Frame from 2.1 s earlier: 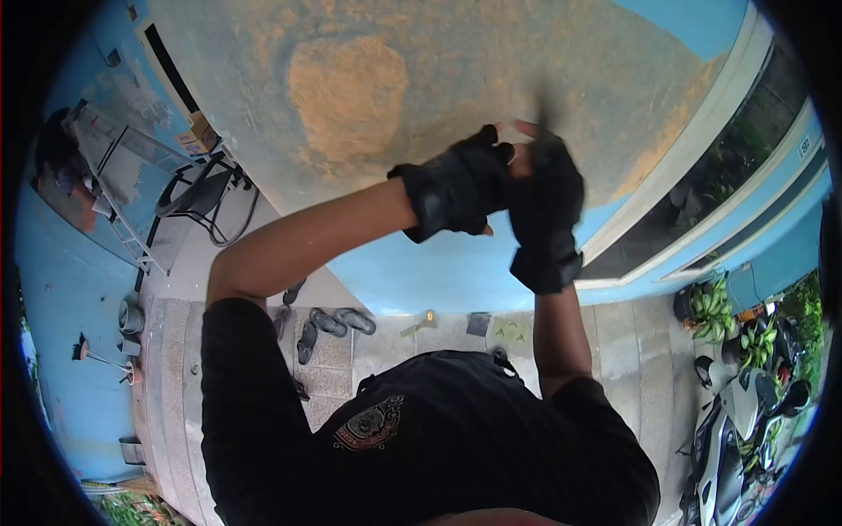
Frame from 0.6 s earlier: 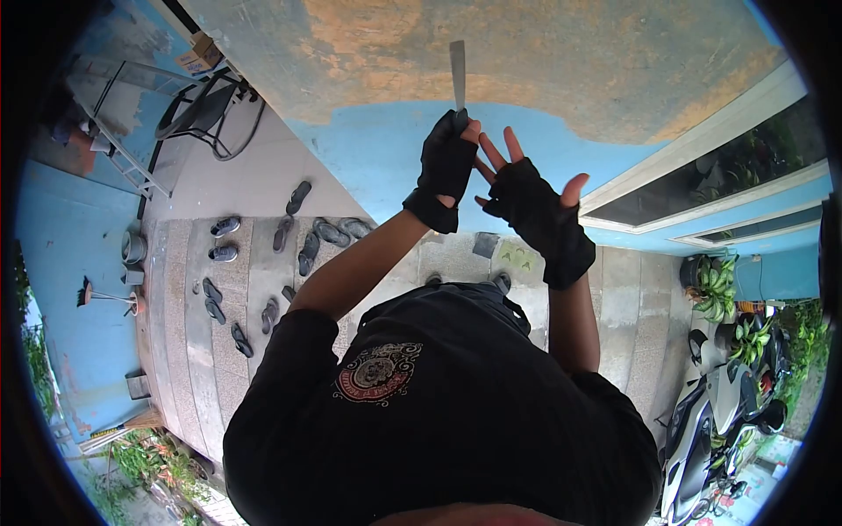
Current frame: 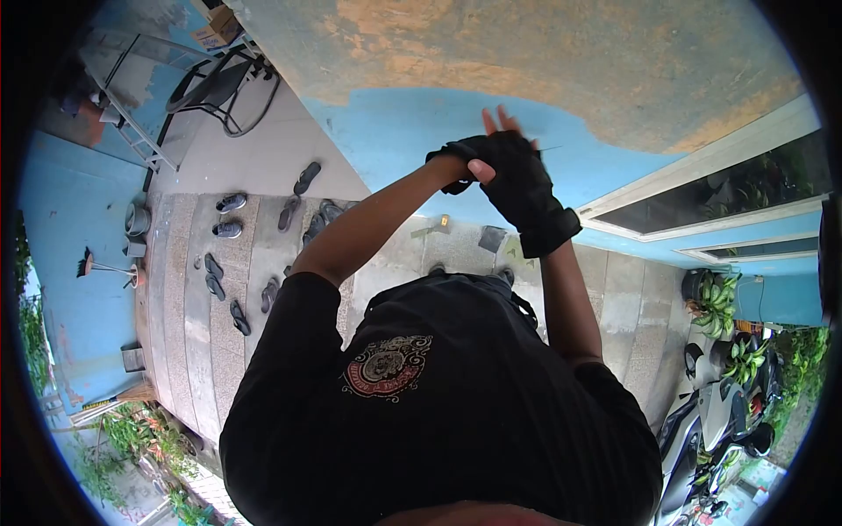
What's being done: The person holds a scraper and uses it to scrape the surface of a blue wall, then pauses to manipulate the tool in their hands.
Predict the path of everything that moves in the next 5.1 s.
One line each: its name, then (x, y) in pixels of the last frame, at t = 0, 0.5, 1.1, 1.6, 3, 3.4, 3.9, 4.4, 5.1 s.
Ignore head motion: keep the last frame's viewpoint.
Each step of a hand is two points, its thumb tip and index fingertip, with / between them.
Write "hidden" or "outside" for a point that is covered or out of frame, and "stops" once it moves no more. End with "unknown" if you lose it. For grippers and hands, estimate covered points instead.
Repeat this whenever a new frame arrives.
metal paint scraper with black handle: (545, 150) (505, 184) (497, 185) (492, 182) hidden (549, 132) (521, 119) (569, 112) outside
left hand: (512, 176)/(520, 155) (509, 178)/(516, 137) (428, 178)/(423, 167) (480, 178)/(472, 178) (507, 183)/(508, 172) (509, 178)/(516, 167) (537, 145)/(541, 138) (591, 145)/(586, 126) (699, 68)/(711, 56)
right hand: (449, 177)/(462, 134) (421, 217)/(429, 179) (404, 259)/(396, 185) (404, 232)/(407, 163) (501, 154)/(499, 115) (620, 148)/(530, 100) (652, 163)/(588, 107) (579, 173)/(570, 147) (633, 52)/(618, 33)

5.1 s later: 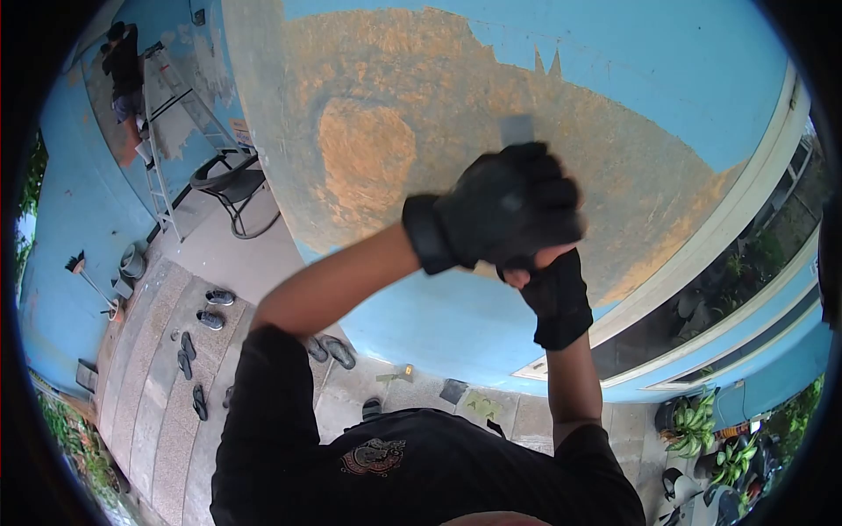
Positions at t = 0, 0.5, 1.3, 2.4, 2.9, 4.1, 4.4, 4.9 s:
metal paint scraper with black handle: (520, 139) (511, 63) hidden (491, 103) (503, 114) (507, 100) (504, 100) (510, 96)
left hand: (560, 241)/(568, 227) (567, 173)/(562, 148) (567, 134)/(537, 123) (498, 106)/(517, 127) (497, 88)/(536, 119) (502, 71)/(529, 91) (500, 67)/(527, 81) (508, 63)/(531, 76)
right hand: (510, 239)/(508, 221) (540, 151)/(524, 171) (499, 151)/(519, 180) (486, 164)/(513, 113) (507, 165)/(510, 117) (505, 139)/(515, 150) (497, 138)/(510, 151) (502, 135)/(519, 129)

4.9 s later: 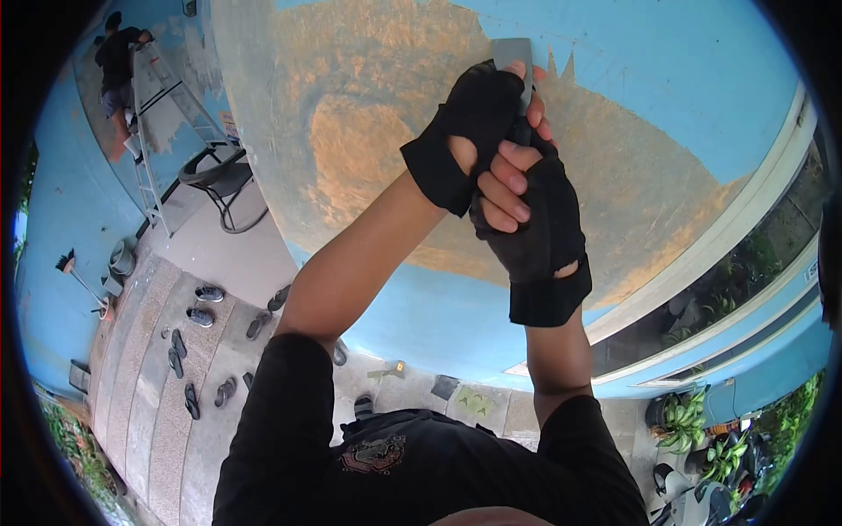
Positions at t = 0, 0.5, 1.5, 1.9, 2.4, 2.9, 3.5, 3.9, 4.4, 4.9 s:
right hand: (514, 143)/(532, 138) (518, 139)/(536, 127) (529, 134)/(546, 133) (525, 137)/(543, 133) (523, 132)/(538, 130) (523, 136)/(544, 130) (510, 131)/(531, 120) (506, 133)/(528, 124) (515, 139)/(528, 136) (512, 142)/(534, 132)

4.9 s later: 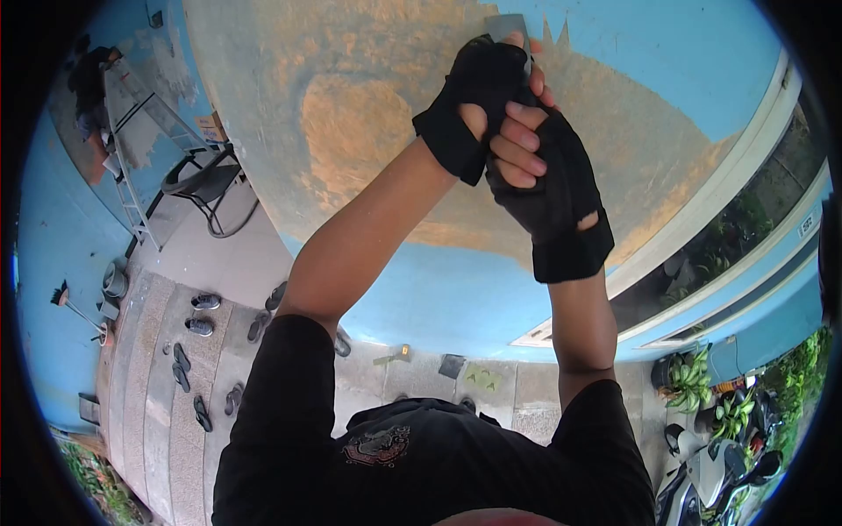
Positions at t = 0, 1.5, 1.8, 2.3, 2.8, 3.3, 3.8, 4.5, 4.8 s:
metal paint scraper with black handle: (524, 66) (509, 44) (513, 56) (508, 44) (516, 54) (511, 35) (518, 34) (528, 47) (528, 42)
right hand: (518, 105)/(540, 94) (505, 86)/(529, 75) (507, 95)/(526, 80) (503, 81)/(525, 70) (511, 92)/(532, 85) (509, 74)/(530, 67) (515, 71)/(535, 57) (522, 92)/(538, 80) (523, 80)/(541, 69)

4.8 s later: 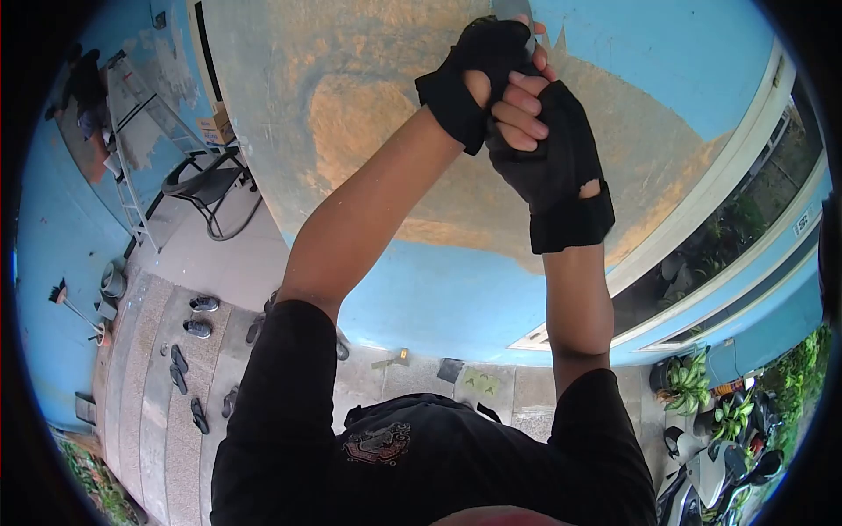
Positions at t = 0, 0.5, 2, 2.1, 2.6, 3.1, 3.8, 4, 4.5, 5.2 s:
metal paint scraper with black handle: (528, 46) (520, 57) (509, 329) (520, 340) (523, 407) (497, 454) (363, 491) (357, 498) outside outside
left hand: (526, 30)/(541, 49) (522, 35)/(537, 50) (493, 340)/(498, 344) (495, 356)/(501, 358) (493, 419)/(499, 411) (450, 461)/(462, 452) (316, 495)/(335, 484) (312, 500)/(333, 488) (349, 520)/(366, 510) outside
right hand: (523, 81)/(540, 71) (509, 88)/(533, 81) (502, 350)/(503, 342) (512, 361)/(517, 360) (516, 426)/(520, 423) (488, 473)/(491, 468) (359, 508)/(362, 492) (350, 515)/(353, 493) outside outside

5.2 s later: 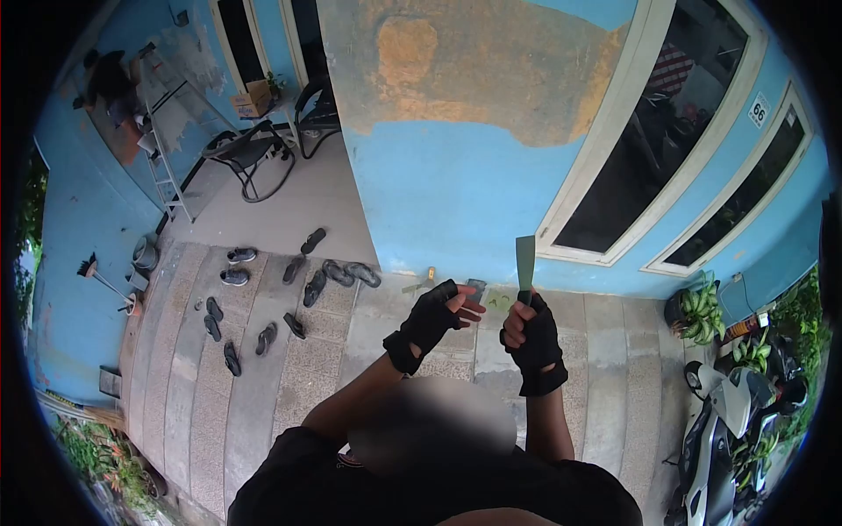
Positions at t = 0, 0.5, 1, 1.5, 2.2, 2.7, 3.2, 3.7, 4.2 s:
metal paint scraper with black handle: (525, 280) (530, 227) (513, 178) (499, 98) (493, 19) (506, 23) (533, 27) (536, 20) (535, 16)
left hand: (461, 293)/(472, 292) (476, 229)/(486, 233) (471, 172)/(480, 178) (471, 116)/(477, 121) (490, 3)/(506, 17) (505, 7)/(519, 21) (535, 12)/(543, 27) (537, 5)/(545, 19) (534, 2)/(545, 16)
right hand: (518, 302)/(522, 295) (523, 243)/(527, 241) (509, 191)/(512, 188) (496, 110)/(495, 105) (491, 31)/(497, 35) (504, 35)/(512, 42) (529, 38)/(537, 46) (535, 29)/(539, 36) (536, 27)/(540, 33)

